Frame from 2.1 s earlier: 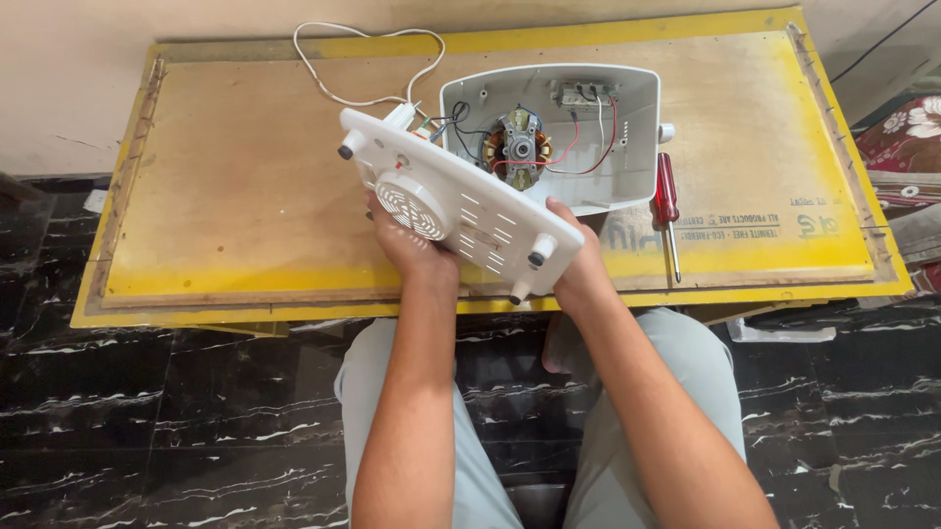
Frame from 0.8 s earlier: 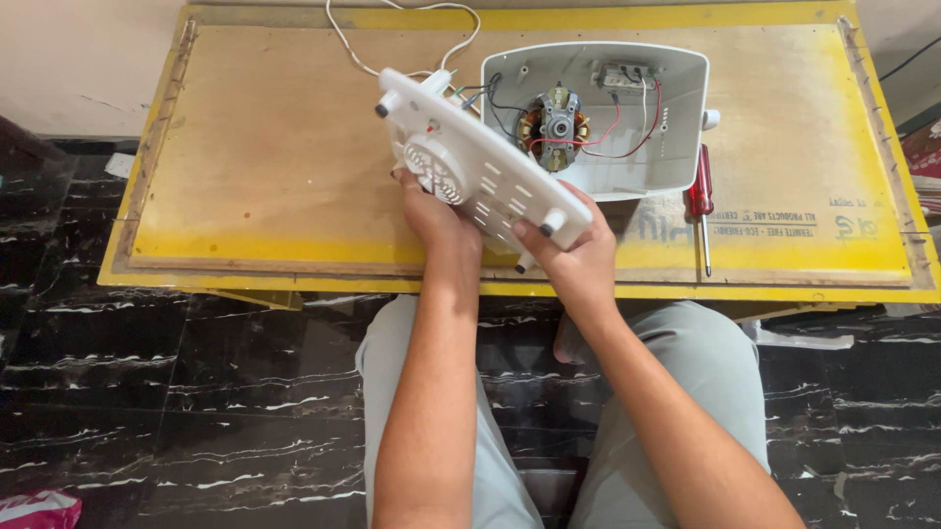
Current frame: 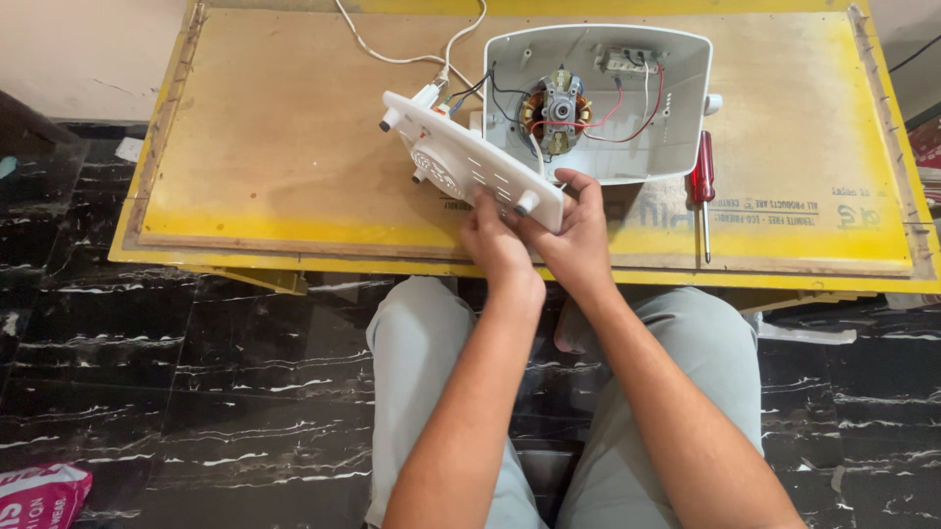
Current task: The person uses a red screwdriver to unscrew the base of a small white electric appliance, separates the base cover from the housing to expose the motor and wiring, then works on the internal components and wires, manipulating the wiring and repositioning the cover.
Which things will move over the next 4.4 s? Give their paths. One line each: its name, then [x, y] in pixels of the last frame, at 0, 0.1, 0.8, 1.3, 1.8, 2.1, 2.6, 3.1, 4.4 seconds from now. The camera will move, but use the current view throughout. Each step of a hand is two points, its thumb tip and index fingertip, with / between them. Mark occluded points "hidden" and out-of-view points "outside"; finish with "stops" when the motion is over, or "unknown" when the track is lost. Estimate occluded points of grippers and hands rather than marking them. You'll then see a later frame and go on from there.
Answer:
white plastic base cover: [470, 162] [472, 164] [495, 174] [493, 178] [486, 184] [483, 185] [483, 191] [484, 189] [505, 172]
left hand: [474, 190]/[493, 191] [475, 197]/[492, 203] [516, 207]/[561, 214] [523, 213]/[566, 217] [515, 216]/[546, 222] [513, 216]/[545, 218] [513, 218]/[550, 216] [513, 217]/[549, 220] [419, 205]/[445, 204]
right hand: [514, 218]/[556, 174] [519, 218]/[564, 174] [553, 220]/[594, 175] [574, 233]/[592, 170] [559, 232]/[587, 174] [555, 230]/[588, 181] [556, 234]/[585, 190] [559, 235]/[587, 186] [566, 203]/[566, 188]

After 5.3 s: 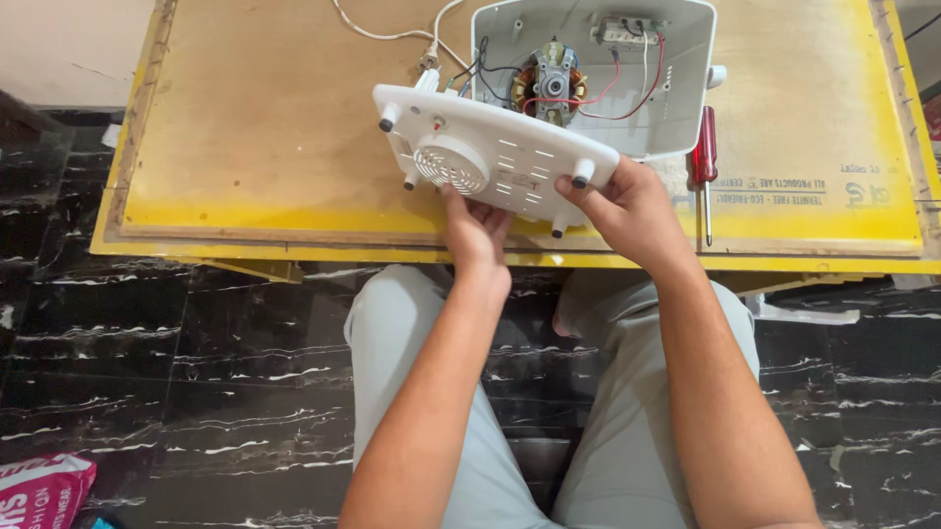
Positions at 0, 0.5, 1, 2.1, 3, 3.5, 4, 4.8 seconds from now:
small dark screw: hidden [520, 233] [536, 237] [542, 238] [659, 161] [751, 101] [752, 119] [754, 139]
left hand: [443, 187]/[472, 179] [477, 197]/[523, 202] [485, 189]/[543, 200] [489, 184]/[538, 203] [484, 178]/[533, 198] [484, 177]/[529, 197] stops
right hand: [562, 184]/[563, 168] [564, 193]/[567, 181] [577, 210]/[637, 189] [549, 251]/[549, 243] [533, 236]/[537, 228] [748, 110]/[750, 103] [772, 154]/[777, 150] [757, 147]/[790, 134]

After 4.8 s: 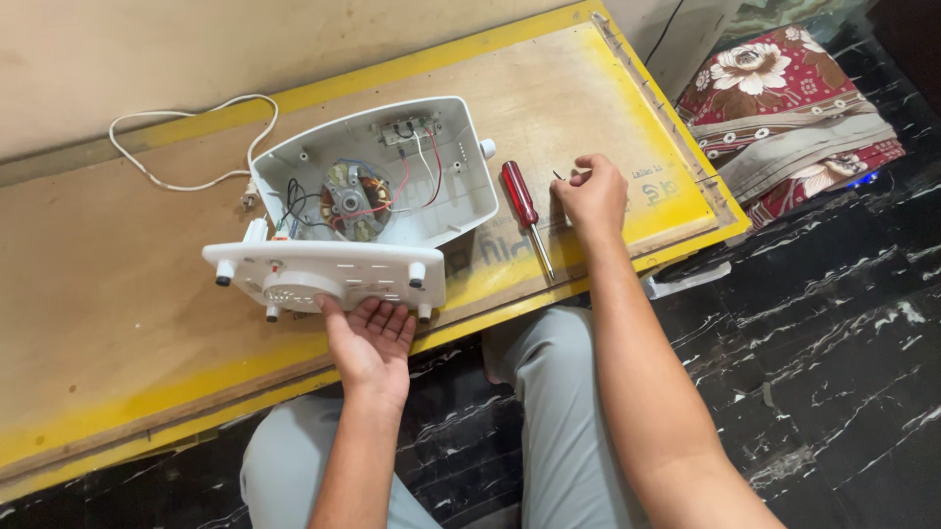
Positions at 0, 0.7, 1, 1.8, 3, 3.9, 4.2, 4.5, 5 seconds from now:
white plastic base cover: [326, 276] [331, 277] [342, 274] [316, 307] [291, 335] [296, 335] [306, 323] stops
small dark screw: [557, 175] [528, 177] stops
left hand: [319, 300]/[376, 301] [296, 303]/[332, 288] [265, 304]/[298, 283] [234, 318]/[275, 288] [221, 327]/[236, 325] [183, 330]/[217, 322] [189, 328]/[218, 318] [193, 323]/[219, 312] [196, 317]/[219, 305]
right hand: [558, 184]/[578, 165] [388, 253]/[421, 246] [388, 275]/[414, 245] [365, 342]/[382, 334] [355, 381]/[317, 327] [264, 357]/[246, 279] [251, 345]/[240, 247] [255, 341]/[231, 259] [249, 347]/[222, 273]

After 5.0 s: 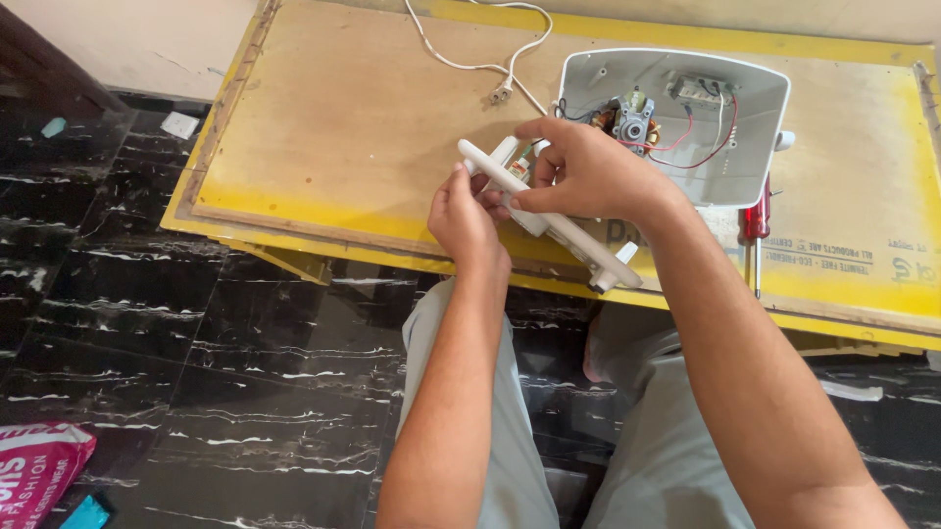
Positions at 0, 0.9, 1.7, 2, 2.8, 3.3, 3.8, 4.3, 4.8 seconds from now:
small dark screw: hidden hidden hidden hidden hidden [849, 179] [805, 198] [794, 200] [794, 200]
left hand: [457, 166]/[472, 167] [458, 165]/[472, 171] [455, 174]/[468, 176] [450, 182]/[444, 189] [650, 202]/[669, 170] [749, 230]/[753, 216] [737, 250]/[739, 245] [573, 133]/[575, 126] [426, 189]/[424, 182]
right hand: [522, 207]/[519, 136] [518, 211]/[549, 111] [578, 306]/[584, 235] [570, 310]/[592, 231] [656, 234]/[671, 214] [838, 192]/[843, 188] [798, 206]/[807, 205] [889, 179]/[894, 176] [590, 237]/[593, 210]

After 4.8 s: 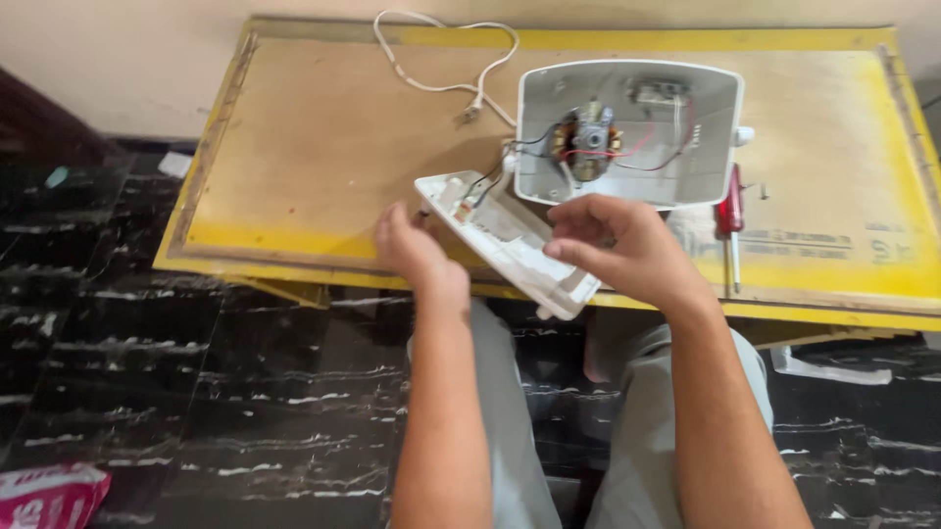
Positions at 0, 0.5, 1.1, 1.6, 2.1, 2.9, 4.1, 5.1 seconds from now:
white plastic base cover: [507, 241] [483, 227] [481, 223] [493, 227] [518, 233] [517, 232] [524, 237] [507, 220]
left hand: [399, 211]/[398, 204] [410, 197]/[429, 189] [415, 207]/[450, 178] [404, 203]/[444, 178] [414, 198]/[452, 177] [408, 190]/[452, 176] [395, 211]/[436, 184] [449, 192]/[459, 168]
right hand: [549, 247]/[552, 220] [508, 285]/[496, 236] [518, 277]/[491, 230] [541, 283]/[512, 239] [569, 280]/[539, 242] [572, 277]/[544, 241] [597, 323]/[578, 222] [595, 285]/[559, 221]

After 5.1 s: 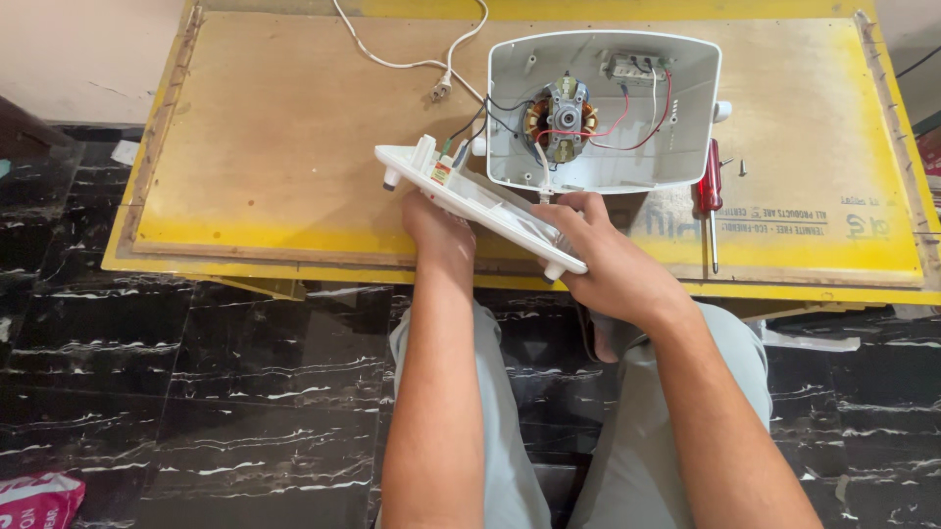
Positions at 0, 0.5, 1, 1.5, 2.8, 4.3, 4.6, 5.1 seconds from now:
small dark screw: hidden hidden hidden [528, 152] [672, 147] hidden hidden [776, 206]
left hand: [420, 177]/[430, 151] [364, 207]/[360, 190] [471, 151]/[462, 142] [523, 157]/[522, 141] [563, 173]/[558, 163] [431, 168]/[378, 164] [407, 174]/[371, 170] [410, 179]/[375, 177]
right hand: [574, 274]/[534, 208] [558, 267]/[544, 208] [558, 295]/[542, 221] [582, 283]/[578, 205] [678, 156]/[683, 155] unknown

